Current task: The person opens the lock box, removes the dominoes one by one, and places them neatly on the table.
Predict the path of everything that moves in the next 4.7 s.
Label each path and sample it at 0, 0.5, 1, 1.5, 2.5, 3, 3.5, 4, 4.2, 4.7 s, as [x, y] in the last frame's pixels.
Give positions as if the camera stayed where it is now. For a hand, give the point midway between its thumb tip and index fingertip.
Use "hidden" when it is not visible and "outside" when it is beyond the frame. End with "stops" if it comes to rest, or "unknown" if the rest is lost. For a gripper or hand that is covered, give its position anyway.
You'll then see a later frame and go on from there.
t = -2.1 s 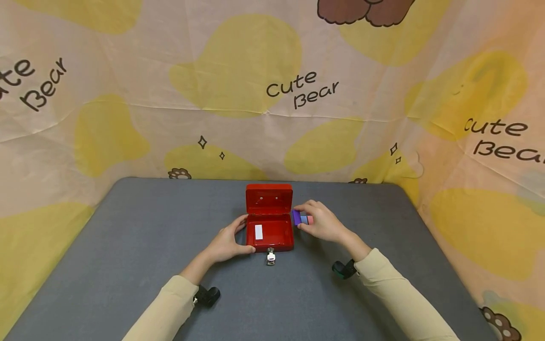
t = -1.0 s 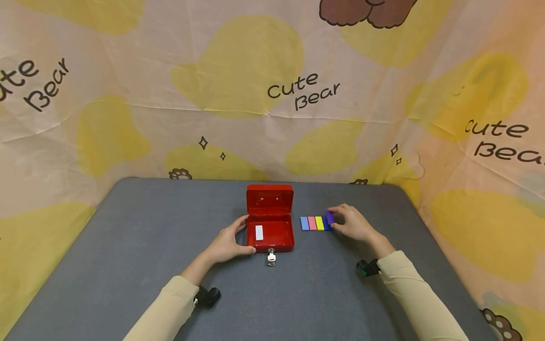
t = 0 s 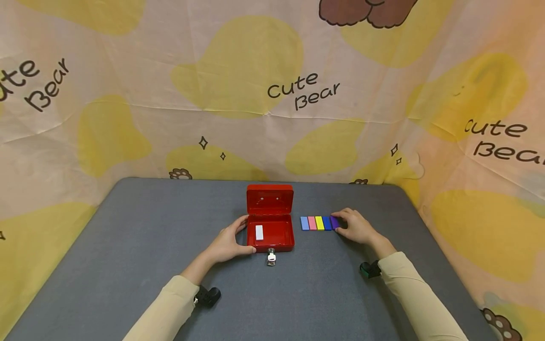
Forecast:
right hand: [332, 222] [330, 223] [330, 222] [323, 217] [289, 215] [272, 223] [262, 226] [257, 229] stops

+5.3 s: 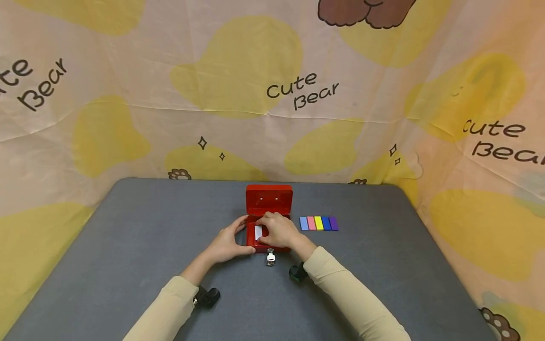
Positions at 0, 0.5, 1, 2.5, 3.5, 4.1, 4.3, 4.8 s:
white domino: [258, 232] [259, 231] [259, 231] [279, 222] [311, 220] [332, 218] [336, 218] [341, 220]
right hand: [254, 233] [254, 233] [254, 233] [275, 223] [308, 221] [327, 218] [332, 218] [337, 219]

